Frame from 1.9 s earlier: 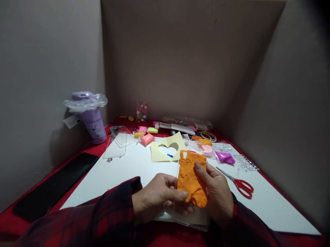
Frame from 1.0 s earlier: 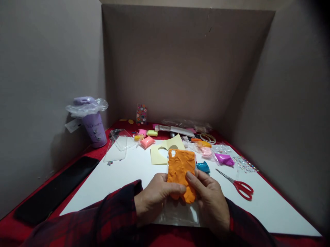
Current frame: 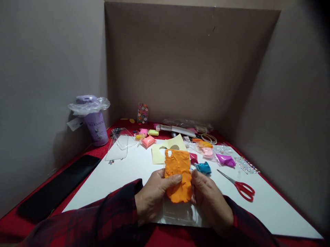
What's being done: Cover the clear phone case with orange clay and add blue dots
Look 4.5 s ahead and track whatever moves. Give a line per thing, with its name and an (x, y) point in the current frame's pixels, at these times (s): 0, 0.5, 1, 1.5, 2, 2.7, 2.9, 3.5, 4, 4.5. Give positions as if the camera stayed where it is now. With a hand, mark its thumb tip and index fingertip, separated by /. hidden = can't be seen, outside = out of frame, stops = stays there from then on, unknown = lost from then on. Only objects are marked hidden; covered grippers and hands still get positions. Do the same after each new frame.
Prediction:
clear phone case covered with orange clay: (178, 183) (176, 188) (174, 187) (172, 183) (173, 185) (173, 183) (175, 187) (178, 190) (179, 191) (181, 194)
left hand: (184, 177)/(187, 172) (183, 175)/(184, 172) (181, 175)/(181, 172) (176, 168)/(177, 167) (178, 170)/(178, 168) (176, 168)/(177, 167) (180, 172)/(181, 170) (185, 176)/(186, 175) (186, 177)/(188, 176) (188, 181)/(191, 178)
right hand: (191, 173)/(187, 180) (181, 184)/(181, 181) (183, 196)/(183, 184) (183, 189)/(183, 185) (183, 186)/(186, 188) (185, 187)/(184, 186) (184, 182)/(187, 188) (186, 180)/(190, 187) (188, 177)/(192, 184) (191, 175)/(194, 183)

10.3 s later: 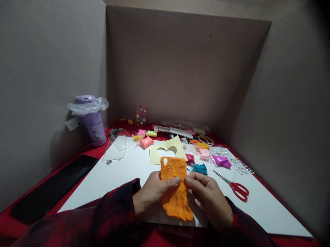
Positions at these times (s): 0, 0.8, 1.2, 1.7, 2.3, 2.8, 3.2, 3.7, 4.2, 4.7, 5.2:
clear phone case covered with orange clay: (176, 192) (175, 191) (175, 191) (174, 190) (174, 189) (173, 189) (173, 188) (172, 186) (171, 186) (172, 187) (175, 183)
left hand: (181, 179)/(183, 176) (181, 177)/(182, 175) (181, 177)/(182, 175) (180, 175)/(182, 173) (179, 176)/(181, 174) (178, 174)/(180, 173) (178, 175)/(179, 173) (177, 172)/(178, 171) (176, 171)/(177, 170) (177, 173)/(177, 171) (183, 184)/(184, 174)
right hand: (185, 175)/(189, 188) (186, 176)/(189, 188) (186, 176)/(188, 187) (185, 179)/(186, 186) (183, 178)/(186, 187) (183, 179)/(186, 190) (183, 181)/(186, 191) (182, 183)/(187, 194) (183, 184)/(188, 195) (180, 189)/(188, 199) (185, 182)/(187, 190)

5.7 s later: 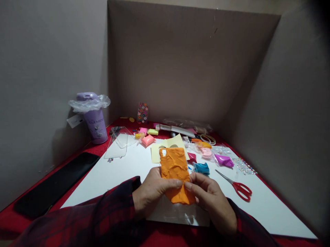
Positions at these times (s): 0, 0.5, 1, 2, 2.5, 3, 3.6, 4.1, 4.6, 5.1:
clear phone case covered with orange clay: (176, 182) (176, 181) (176, 181) (182, 184) (182, 191) (184, 189) (191, 193) (192, 191) (195, 186) (196, 187)
left hand: (186, 184)/(186, 173) (184, 185)/(185, 174) (183, 183)/(184, 173) (186, 189)/(187, 175) (182, 173)/(187, 173) (184, 175)/(188, 176) (185, 176)/(179, 185) (182, 172)/(182, 184) (187, 184)/(185, 189) (189, 200)/(191, 201)
right hand: (184, 181)/(189, 189) (186, 179)/(188, 188) (188, 176)/(192, 190) (189, 178)/(185, 174) (187, 178)/(180, 172) (190, 176)/(184, 168) (191, 173)/(185, 169) (192, 172)/(187, 167) (196, 170)/(192, 165) (197, 168)/(193, 162)

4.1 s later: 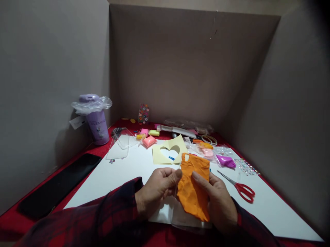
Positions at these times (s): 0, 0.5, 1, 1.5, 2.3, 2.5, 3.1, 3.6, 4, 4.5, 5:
clear phone case covered with orange clay: (194, 191) (197, 187) (198, 187) (198, 187) (196, 189) (197, 188) (200, 187) (201, 187) (200, 188) (198, 189) (200, 187)
left hand: (184, 172)/(184, 184) (189, 184)/(187, 190) (191, 200)/(193, 201) (191, 193)/(190, 199) (190, 193)/(189, 194) (188, 201)/(192, 195) (191, 198)/(192, 190) (189, 187)/(191, 192) (188, 183)/(190, 188) (187, 180)/(187, 188) (187, 182)/(188, 194)
right hand: (194, 173)/(188, 167) (198, 170)/(194, 165) (199, 168)/(195, 162) (200, 167)/(196, 162) (197, 170)/(194, 165) (198, 169)/(195, 163) (201, 167)/(198, 163) (201, 167)/(198, 162) (201, 167)/(197, 163) (199, 169)/(194, 164) (200, 166)/(197, 163)

